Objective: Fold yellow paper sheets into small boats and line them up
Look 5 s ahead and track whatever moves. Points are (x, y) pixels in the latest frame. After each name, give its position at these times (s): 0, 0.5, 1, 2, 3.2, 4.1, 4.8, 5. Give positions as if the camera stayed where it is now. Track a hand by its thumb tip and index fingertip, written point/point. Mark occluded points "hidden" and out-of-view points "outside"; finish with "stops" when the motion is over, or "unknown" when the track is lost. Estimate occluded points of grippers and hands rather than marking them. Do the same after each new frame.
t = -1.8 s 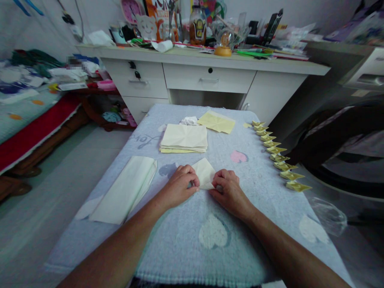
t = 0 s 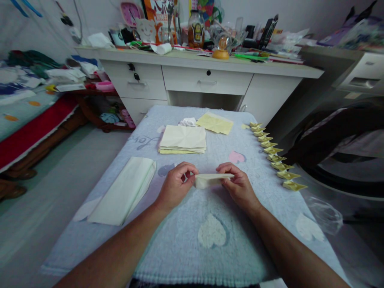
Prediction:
pale yellow paper sheet: (211, 179) (214, 184) (212, 178) (206, 174) (204, 174) (206, 173) (208, 174) (206, 177)
left hand: (196, 176)/(198, 176) (193, 178)/(199, 179) (192, 178)/(200, 178) (195, 178)/(191, 182) (192, 181)/(198, 169) (190, 181)/(192, 166) (190, 177)/(199, 175) (193, 177)/(199, 177)
right hand: (219, 177)/(220, 177) (219, 184)/(219, 180) (218, 183)/(217, 178) (213, 176)/(218, 181) (204, 178)/(211, 173) (224, 180)/(225, 158) (226, 184)/(215, 183) (223, 187)/(214, 186)

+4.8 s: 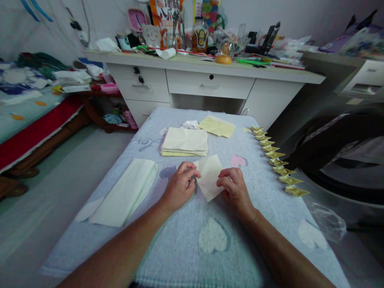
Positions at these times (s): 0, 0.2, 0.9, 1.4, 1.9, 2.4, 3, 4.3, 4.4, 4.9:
left hand: (192, 180)/(201, 178) (195, 180)/(201, 180) (193, 184)/(197, 185) (192, 185)/(198, 186) (197, 186)/(197, 188) (196, 186)/(196, 188) (196, 187)/(201, 182) (196, 185)/(207, 183) (197, 186)/(206, 183) (191, 183)/(204, 180)
right hand: (228, 188)/(217, 186) (225, 191)/(215, 190) (206, 199)/(204, 199) (209, 187)/(213, 193) (210, 185)/(213, 190) (211, 184)/(213, 189) (211, 184)/(214, 189) (212, 184)/(209, 185) (209, 186)/(207, 187) (205, 188)/(206, 186)

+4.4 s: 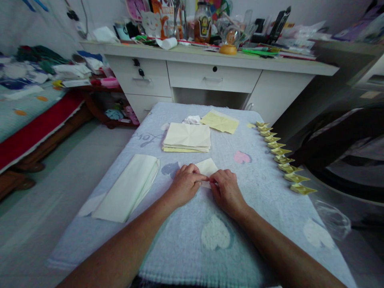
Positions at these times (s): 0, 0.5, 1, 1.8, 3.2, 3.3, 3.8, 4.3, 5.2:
left hand: (199, 182)/(209, 180) (193, 179)/(207, 177) (194, 181)/(206, 176) (201, 182)/(206, 176) (202, 183)/(211, 179) (201, 182)/(211, 179) (200, 183)/(208, 167) (201, 184)/(197, 154) (205, 169)/(202, 170)
right hand: (212, 183)/(210, 184) (208, 185)/(209, 183) (209, 184)/(206, 178) (208, 184)/(208, 178) (208, 183)/(216, 161) (212, 185)/(219, 160) (224, 187)/(226, 161) (215, 182)/(219, 172) (218, 177)/(223, 165)

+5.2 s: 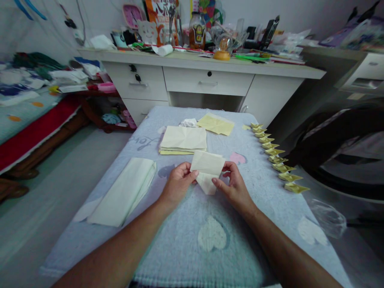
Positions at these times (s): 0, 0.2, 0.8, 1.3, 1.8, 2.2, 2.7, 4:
pale yellow paper sheet: (207, 171) (211, 181) (208, 193) stops
left hand: (200, 171)/(198, 172) (205, 178)/(201, 171) (204, 181)/(199, 164) (203, 183)/(208, 177) (203, 185)/(209, 177) (203, 184)/(208, 176) (202, 185)/(207, 175) (203, 185)/(208, 178)
right hand: (213, 178)/(218, 166) (218, 176)/(221, 163) (211, 181)/(215, 177) (210, 180)/(217, 170) (217, 180)/(212, 178) (216, 187)/(208, 184) (211, 188)/(207, 188) (210, 189)/(206, 187)

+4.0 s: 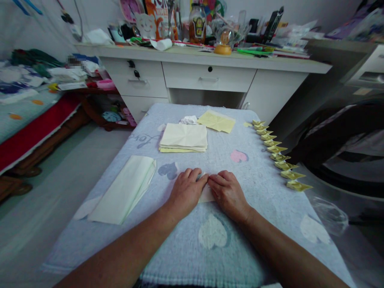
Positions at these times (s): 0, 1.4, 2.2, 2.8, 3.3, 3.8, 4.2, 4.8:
right hand: (210, 187)/(207, 185) (212, 188)/(208, 187) (212, 189)/(207, 185) (212, 189)/(208, 187) (213, 192)/(206, 185) (215, 194)/(206, 183) (225, 200)/(214, 190) (234, 206)/(227, 204)

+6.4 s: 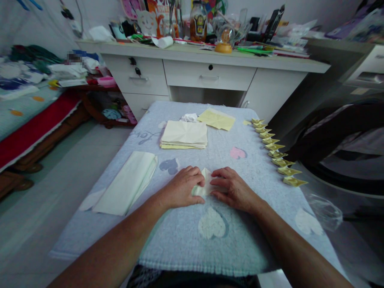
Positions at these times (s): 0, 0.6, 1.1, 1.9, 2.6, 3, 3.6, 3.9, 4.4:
left hand: (203, 203)/(203, 188) (203, 191)/(204, 190) (202, 190)/(203, 192) (201, 186)/(198, 189) (202, 184)/(197, 188) (199, 185)/(192, 187) (197, 184)/(191, 185) (195, 185)/(190, 184) (191, 183)/(195, 183)
right hand: (214, 194)/(211, 187) (211, 189)/(207, 189) (211, 190)/(206, 189) (215, 184)/(216, 187) (215, 181)/(218, 185) (217, 180)/(222, 184) (218, 180)/(223, 183) (218, 181)/(215, 178) (205, 184)/(212, 183)

